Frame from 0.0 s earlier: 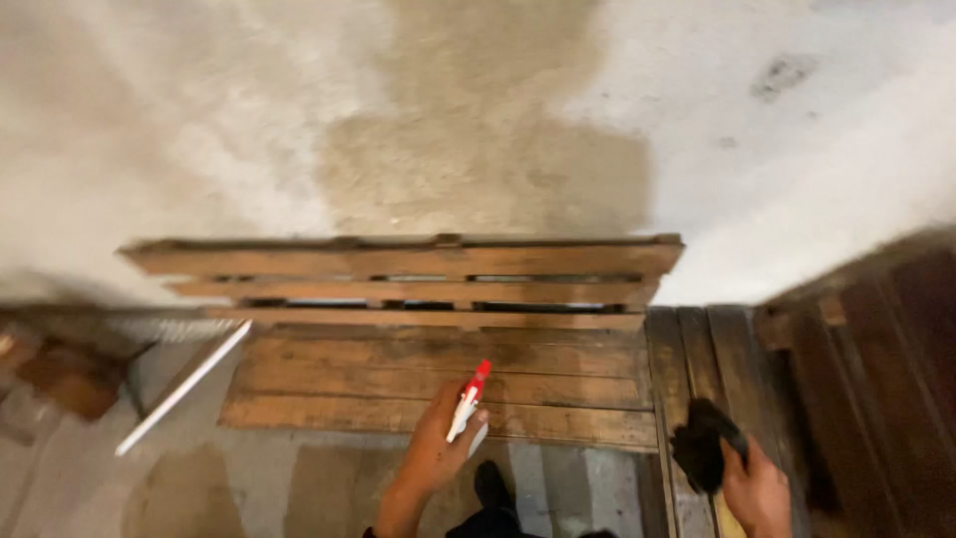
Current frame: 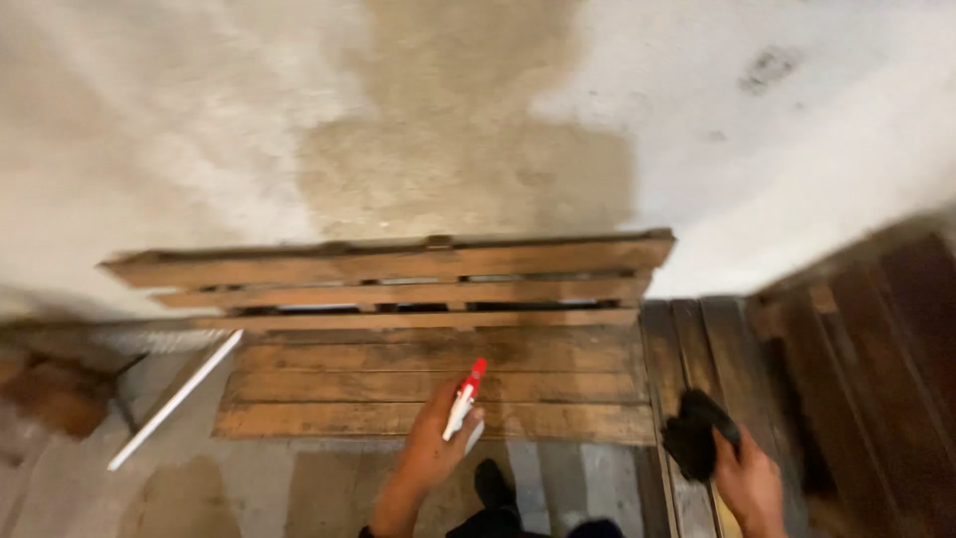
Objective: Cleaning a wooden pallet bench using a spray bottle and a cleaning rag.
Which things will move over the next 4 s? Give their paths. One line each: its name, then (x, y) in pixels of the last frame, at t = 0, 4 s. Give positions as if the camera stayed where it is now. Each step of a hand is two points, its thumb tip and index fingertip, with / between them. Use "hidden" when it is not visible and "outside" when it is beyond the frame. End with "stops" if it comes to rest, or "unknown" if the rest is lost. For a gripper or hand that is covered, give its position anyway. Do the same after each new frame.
white spray bottle with red nozzle: (466, 405) (365, 337)
dark cleaning rag: (698, 433) (435, 285)
left hand: (480, 410)/(469, 382) (377, 345)/(374, 322)
right hand: (719, 435)/(730, 434) (439, 318)/(433, 296)

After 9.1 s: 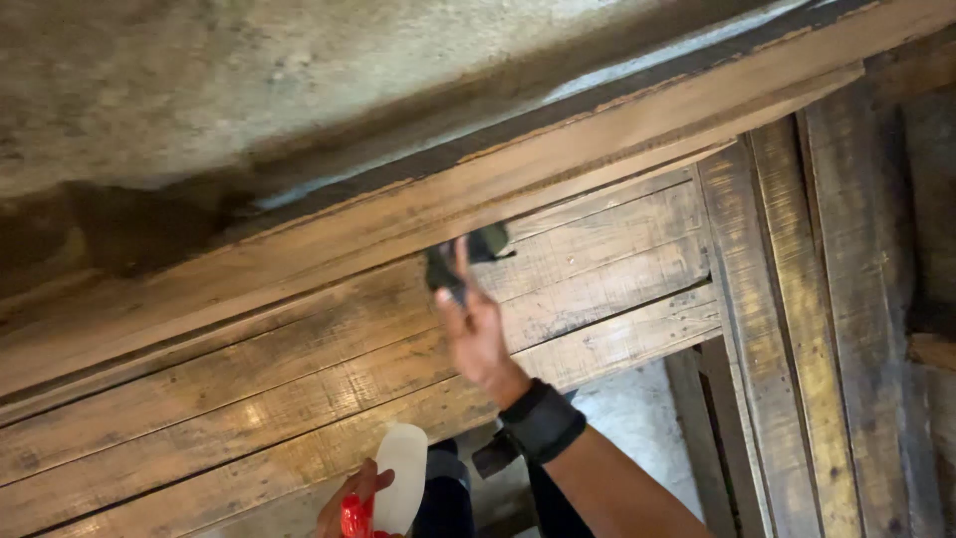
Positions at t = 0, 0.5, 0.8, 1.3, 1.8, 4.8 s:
white spray bottle with red nozzle: hidden hidden hidden (468, 433) (444, 452) outside
dark cleaning rag: (462, 257) (399, 270) (573, 217) (678, 210) (622, 324) (276, 351)
right hand: (454, 285)/(470, 243) (435, 299)/(418, 256) (577, 239)/(578, 217) (683, 230)/(685, 215) (647, 328)/(637, 321) (262, 367)/(299, 308)

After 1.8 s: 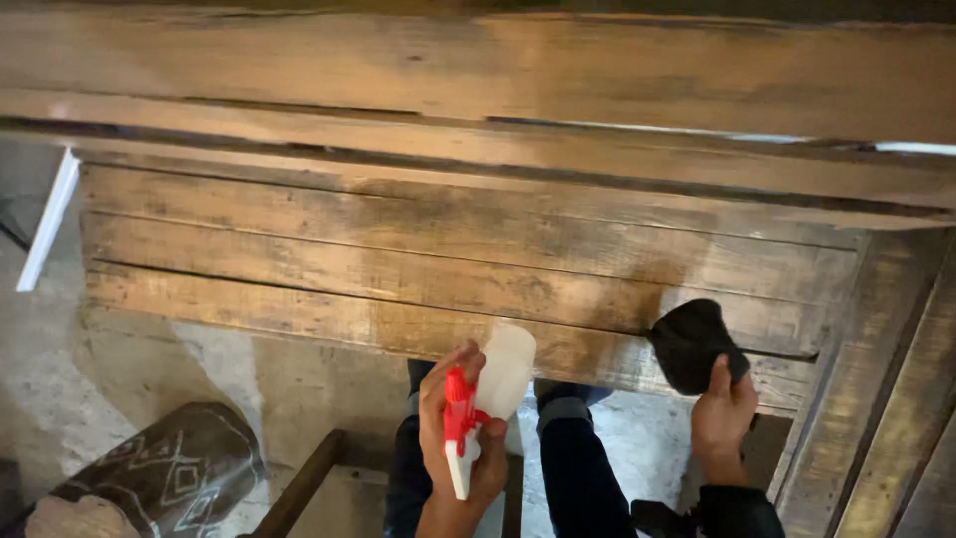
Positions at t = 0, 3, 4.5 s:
white spray bottle with red nozzle: (484, 392) outside outside
dark cleaning rag: (695, 347) (355, 216) (205, 339)
left hand: (499, 414)/(463, 369) outside outside
right hand: (722, 361)/(712, 350) (337, 225)/(395, 179) (209, 355)/(228, 348)

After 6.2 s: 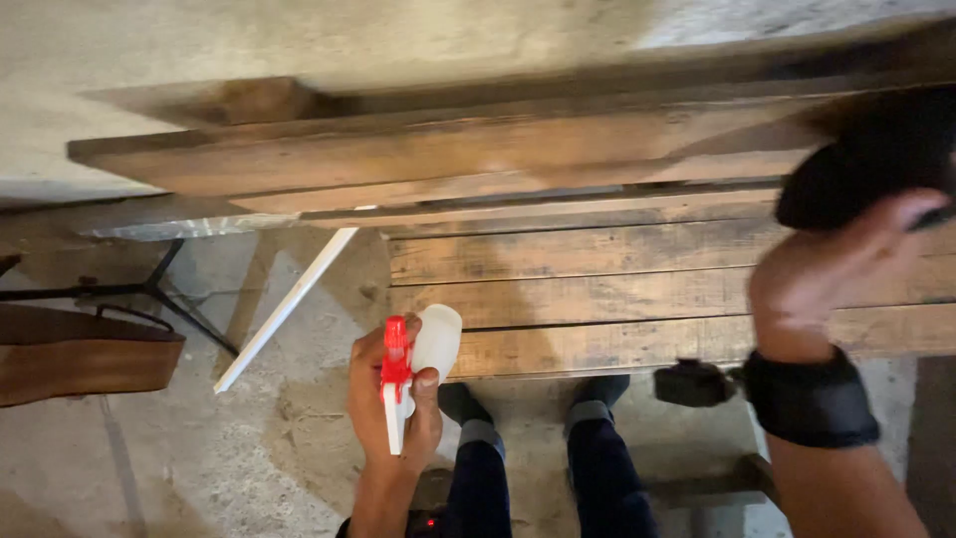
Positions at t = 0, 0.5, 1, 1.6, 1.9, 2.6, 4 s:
white spray bottle with red nozzle: (415, 357) (369, 362) (350, 374) (366, 365) (407, 360) (384, 335) (571, 333)
dark cleaning rag: (871, 161) (604, 138) (300, 142) (586, 135) (722, 188) (655, 257) (735, 292)
left hand: (433, 365)/(405, 329) (386, 370)/(354, 332) (364, 381)/(338, 351) (388, 370)/(356, 344) (426, 367)/(397, 335) (385, 326)/(373, 319) (590, 338)/(583, 308)
right hand: (870, 226)/(916, 197) (515, 194)/(523, 135) (315, 200)/(245, 167) (567, 190)/(563, 163) (707, 229)/(708, 205) (692, 258)/(680, 259) (780, 296)/(762, 285)

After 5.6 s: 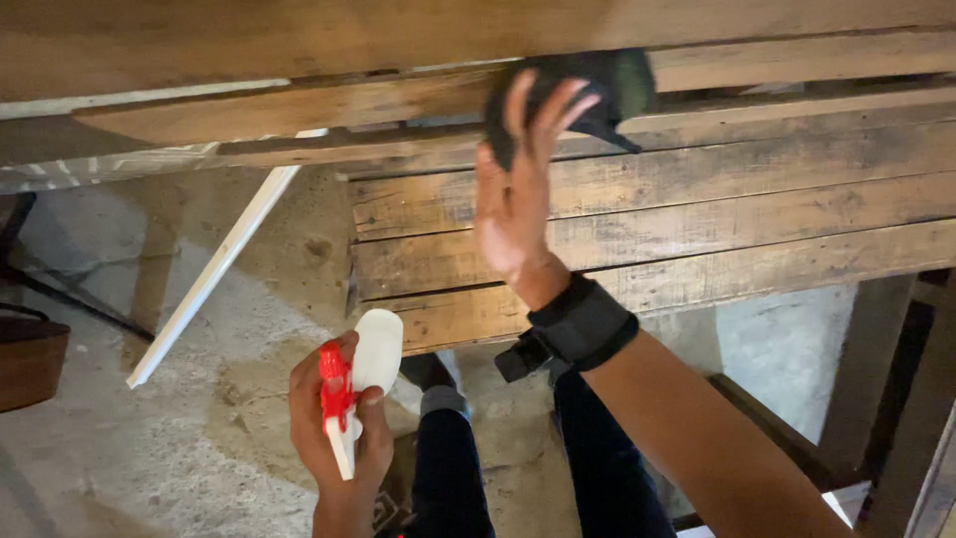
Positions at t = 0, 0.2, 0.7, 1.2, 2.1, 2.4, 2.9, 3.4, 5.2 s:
white spray bottle with red nozzle: (358, 374) (319, 384) (256, 398) (266, 395) (613, 295) (716, 280) (754, 267) (756, 281) (746, 310)
dark cleaning rag: (571, 102) (456, 109) (223, 95) (512, 118) (828, 159) (782, 233) (793, 229) (949, 171) outside
left hand: (372, 376)/(336, 346) (335, 387)/(300, 355) (279, 393)/(241, 363) (284, 402)/(254, 366) (627, 311)/(612, 277) (729, 302)/(728, 258) (774, 297)/(777, 246) (772, 313)/(776, 254) (776, 330)/(730, 287)
right hand: (488, 145)/(529, 89) (390, 174)/(392, 113) (257, 165)/(224, 135) (509, 166)/(502, 133) (841, 184)/(854, 154) (806, 245)/(801, 223) (827, 243)/(807, 225) outside outside

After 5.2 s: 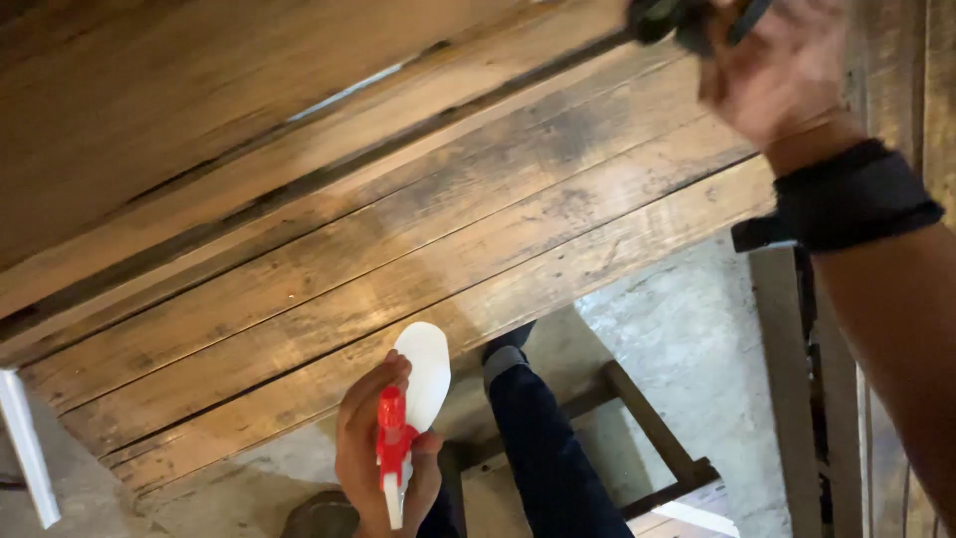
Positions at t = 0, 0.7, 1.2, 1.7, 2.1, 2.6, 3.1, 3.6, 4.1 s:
white spray bottle with red nozzle: (409, 400) (618, 321) (653, 347) (659, 356) (637, 326) (594, 319) (590, 317) (582, 299) (546, 314)
dark cleaning rag: (687, 21) (819, 168) (775, 238) (879, 127) outside outside (635, 3) outside outside
left hand: (441, 418)/(398, 372) (651, 336)/(626, 301) (680, 361)/(668, 324) (691, 374)/(671, 323) (667, 347)/(644, 292) (612, 331)/(577, 283) (605, 328)/(570, 285) (613, 309)/(566, 268) (567, 324)/(526, 287)
right hand: (707, 49)/(697, 24) (869, 164)/(861, 137) (843, 247)/(804, 235) outside/(911, 122) outside outside (700, 49)/(693, 62) outside outside

